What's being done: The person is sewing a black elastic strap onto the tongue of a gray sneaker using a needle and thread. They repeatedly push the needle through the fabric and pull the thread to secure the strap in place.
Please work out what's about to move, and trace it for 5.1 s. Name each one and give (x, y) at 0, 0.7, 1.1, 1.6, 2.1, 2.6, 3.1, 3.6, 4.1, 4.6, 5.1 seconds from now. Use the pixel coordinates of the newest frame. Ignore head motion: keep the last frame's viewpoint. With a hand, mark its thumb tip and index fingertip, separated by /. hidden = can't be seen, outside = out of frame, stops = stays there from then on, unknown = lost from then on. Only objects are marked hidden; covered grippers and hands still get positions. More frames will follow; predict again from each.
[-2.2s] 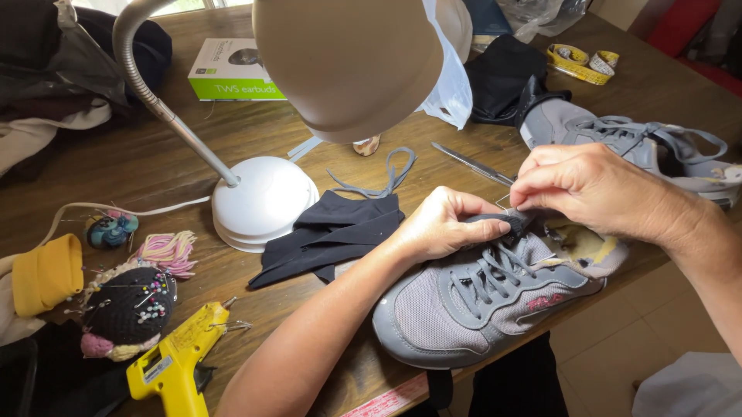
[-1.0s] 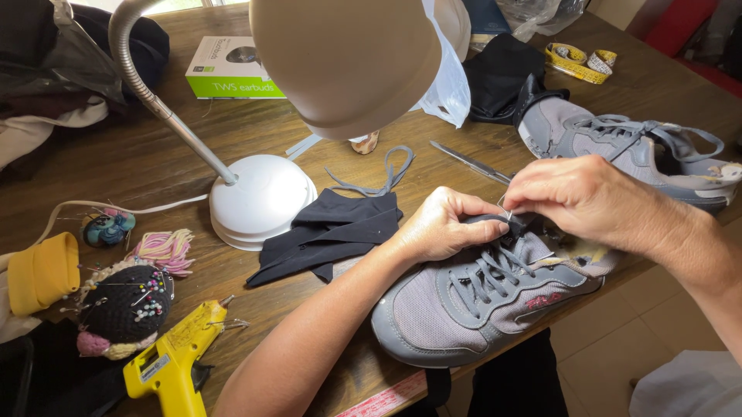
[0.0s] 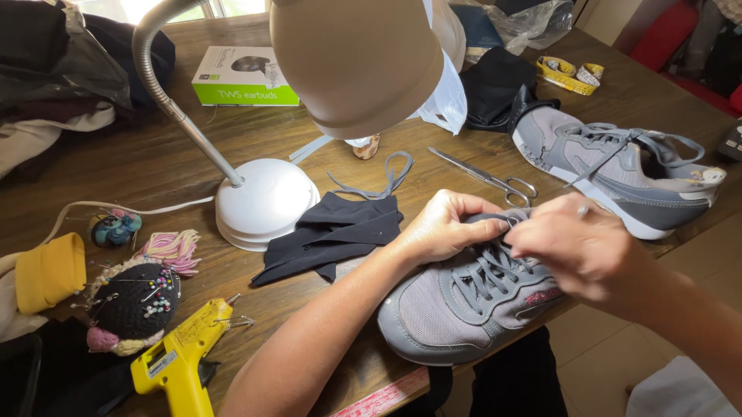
sewing needle with thread: (509, 247) (520, 179) (509, 210) (508, 216) (507, 214) (507, 209) (505, 227) (496, 264) (484, 312) (517, 216) (504, 204)
right hand: (534, 250)/(516, 247) (529, 169)/(524, 172) (527, 202)/(512, 211) (529, 198)/(513, 212) (511, 211)/(505, 211) (515, 225)/(506, 187) (512, 229)/(501, 211) (517, 225)/(499, 223) (498, 365)/(477, 349) (559, 203)/(529, 208) (526, 196)/(519, 203)

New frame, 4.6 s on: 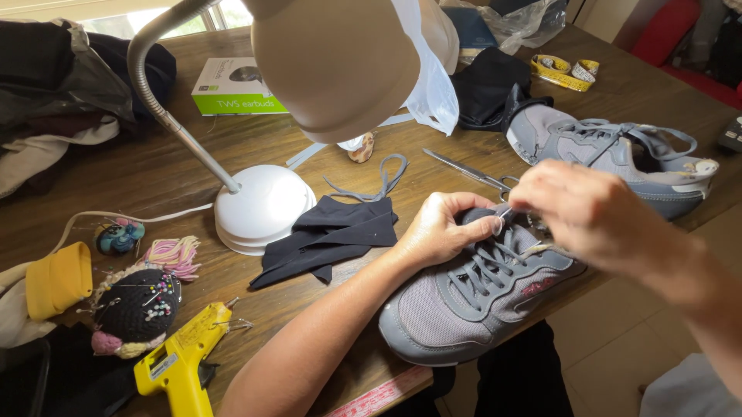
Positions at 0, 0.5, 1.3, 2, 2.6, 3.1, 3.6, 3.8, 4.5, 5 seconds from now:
sewing needle with thread: (506, 212) (494, 201) (498, 210) (493, 212) (504, 207) (507, 210) (501, 216) (503, 218) (496, 222) hidden
right hand: (546, 198)/(516, 204) (515, 192)/(509, 200) (508, 200)/(500, 203) (501, 214)/(492, 195) (507, 199)/(509, 190) (507, 205)/(505, 200) (506, 203)/(503, 198) (515, 227)/(506, 199) (512, 227)/(498, 215) (499, 223)/(492, 216)

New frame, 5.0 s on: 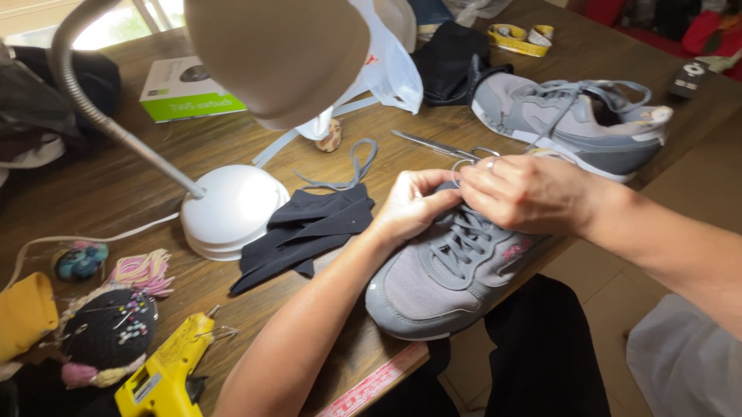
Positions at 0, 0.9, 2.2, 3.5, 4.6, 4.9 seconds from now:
right hand: (472, 193)/(464, 187) (468, 201)/(473, 204) (496, 158)/(483, 163) (486, 202)/(469, 138) (483, 183)/(468, 186) (469, 197)/(463, 199)

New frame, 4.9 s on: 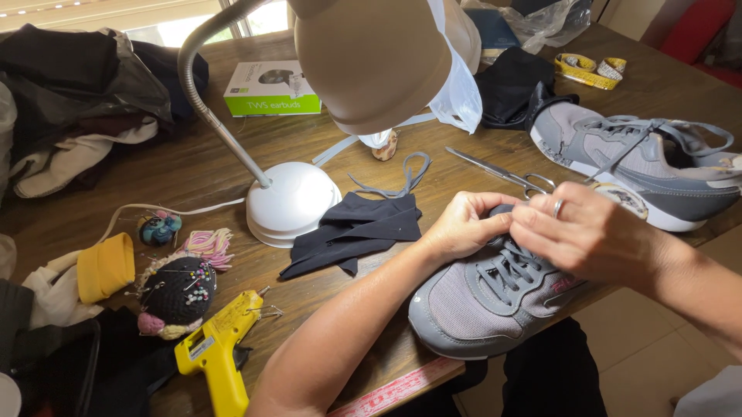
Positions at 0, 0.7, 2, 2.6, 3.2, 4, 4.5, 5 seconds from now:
sewing needle with thread: hidden (542, 214) (525, 200) (529, 203) (519, 209) (565, 208) (541, 207) (538, 207)
right hand: (524, 223)/(518, 223) (581, 207)/(555, 207) (538, 195)/(531, 197) (533, 220)/(541, 191) (551, 212)/(521, 209) (605, 188)/(606, 186) (565, 197)/(553, 199) (563, 196)/(551, 197)

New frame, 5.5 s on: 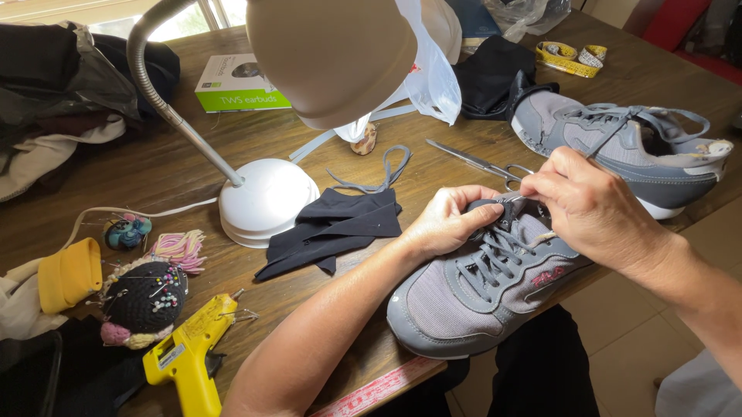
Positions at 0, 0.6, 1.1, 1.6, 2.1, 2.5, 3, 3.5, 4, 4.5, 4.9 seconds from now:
sewing needle with thread: (515, 198) (517, 200) (517, 198) (511, 198) (515, 194) (508, 203) (521, 197) (516, 201) (510, 206) (510, 208) (501, 203)
right hand: (548, 184)/(526, 189) (528, 190)/(523, 195) (533, 188)/(524, 193) (522, 194)/(518, 195) (537, 189)/(520, 183) (511, 211)/(517, 191) (538, 191)/(537, 187) (525, 193)/(527, 195) (517, 206)/(521, 196) (504, 218)/(515, 201) (521, 212)/(510, 202)

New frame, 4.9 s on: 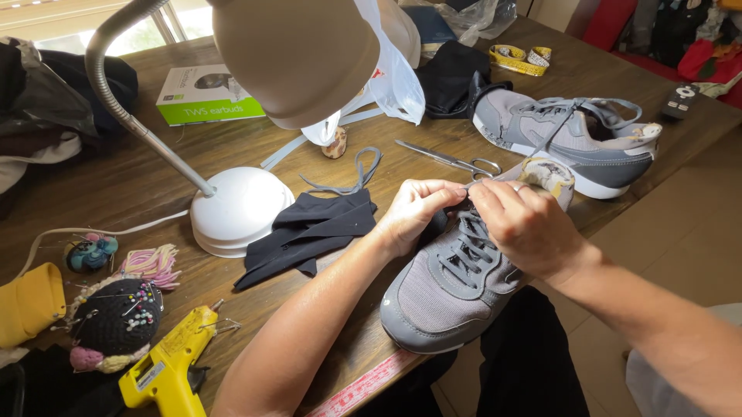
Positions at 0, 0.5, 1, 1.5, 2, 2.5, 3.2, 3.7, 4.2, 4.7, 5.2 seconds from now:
sewing needle with thread: (468, 193) hidden hidden hidden (485, 198) (487, 190) (489, 195) (486, 200) (489, 198) (491, 199) (484, 200)
left hand: (461, 194)/(468, 188) (460, 193)/(470, 189) (460, 193)/(468, 188) (464, 193)/(471, 189) (472, 199)/(477, 202) stops
right hand: (488, 200)/(477, 191) (465, 204)/(464, 195) (482, 195)/(469, 195) (454, 219)/(433, 221) (501, 192)/(493, 192) (506, 186)/(496, 187) (512, 191)/(498, 193) (497, 192)/(492, 198) (504, 193)/(499, 197) (511, 190)/(499, 195) (493, 197)/(492, 198)

